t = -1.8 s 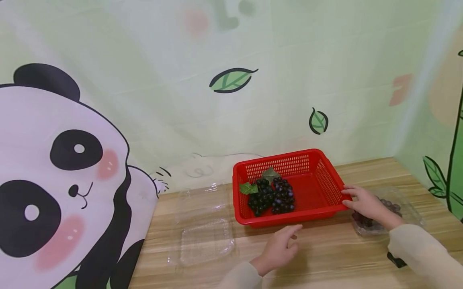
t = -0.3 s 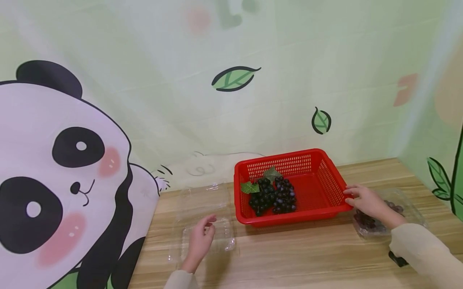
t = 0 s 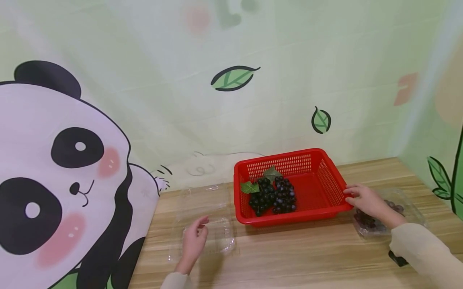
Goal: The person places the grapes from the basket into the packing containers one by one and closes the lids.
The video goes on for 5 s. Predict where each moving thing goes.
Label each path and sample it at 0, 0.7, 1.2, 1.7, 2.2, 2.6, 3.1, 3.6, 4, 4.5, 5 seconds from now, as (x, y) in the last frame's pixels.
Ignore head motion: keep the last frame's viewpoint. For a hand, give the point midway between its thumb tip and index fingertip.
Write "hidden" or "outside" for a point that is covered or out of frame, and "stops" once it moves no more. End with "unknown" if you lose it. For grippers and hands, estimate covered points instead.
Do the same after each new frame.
left hand: (207, 216) (192, 221) (186, 220) (196, 210) (212, 204) (223, 197) (242, 189) (258, 187) (268, 188) (275, 189) (279, 192)

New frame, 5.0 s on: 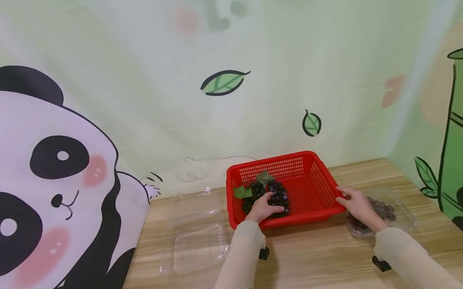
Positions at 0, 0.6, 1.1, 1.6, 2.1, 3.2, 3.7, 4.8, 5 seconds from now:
left hand: (272, 195) (275, 197) (278, 199) (279, 201) stops

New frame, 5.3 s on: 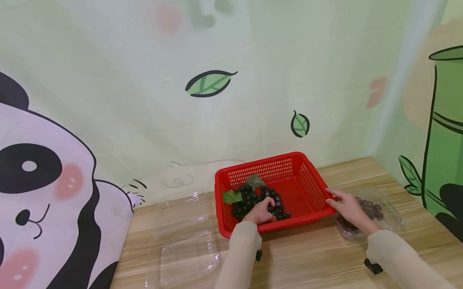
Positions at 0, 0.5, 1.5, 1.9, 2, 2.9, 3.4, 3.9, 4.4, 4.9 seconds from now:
purple grape bunch: (274, 204) (275, 204) (274, 203) (273, 201) (273, 199) (268, 190) (259, 191) (250, 198) (235, 203) (219, 210)
left hand: (269, 208) (269, 207) (268, 202) (267, 198) (268, 197) (262, 189) (252, 191) (243, 197) (227, 202) (214, 209)

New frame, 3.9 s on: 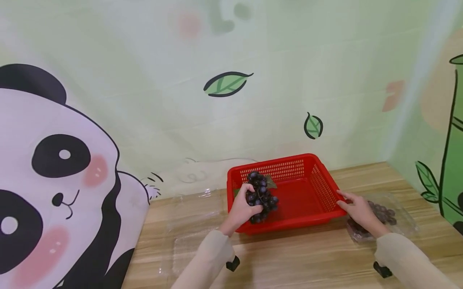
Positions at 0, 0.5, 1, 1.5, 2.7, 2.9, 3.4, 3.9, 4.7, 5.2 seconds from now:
purple grape bunch: (260, 195) (246, 199) (230, 205) (219, 213) (207, 233) (207, 234) (203, 239) (208, 237) stops
left hand: (255, 194) (239, 198) (225, 204) (216, 210) (206, 229) (206, 230) (203, 233) (207, 232) stops

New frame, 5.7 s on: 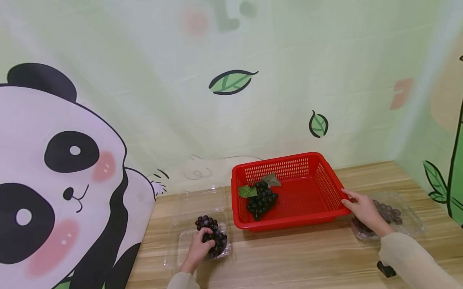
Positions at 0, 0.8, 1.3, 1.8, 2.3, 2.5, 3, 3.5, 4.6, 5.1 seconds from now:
left hand: (213, 231) (210, 226) (205, 223) (203, 215) (209, 208) (215, 204) (230, 197) (242, 194) (255, 192) (257, 196)

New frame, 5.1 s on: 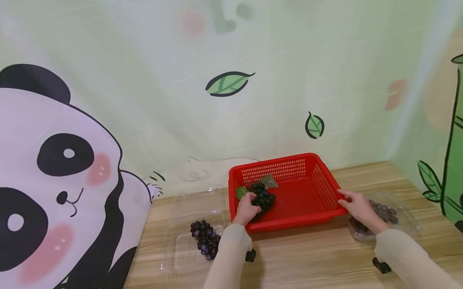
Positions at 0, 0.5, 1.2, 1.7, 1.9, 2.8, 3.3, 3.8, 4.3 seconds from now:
left hand: (254, 197) (255, 200) (256, 201) (259, 200) (261, 200) (264, 201) (257, 192) (256, 190) (258, 194)

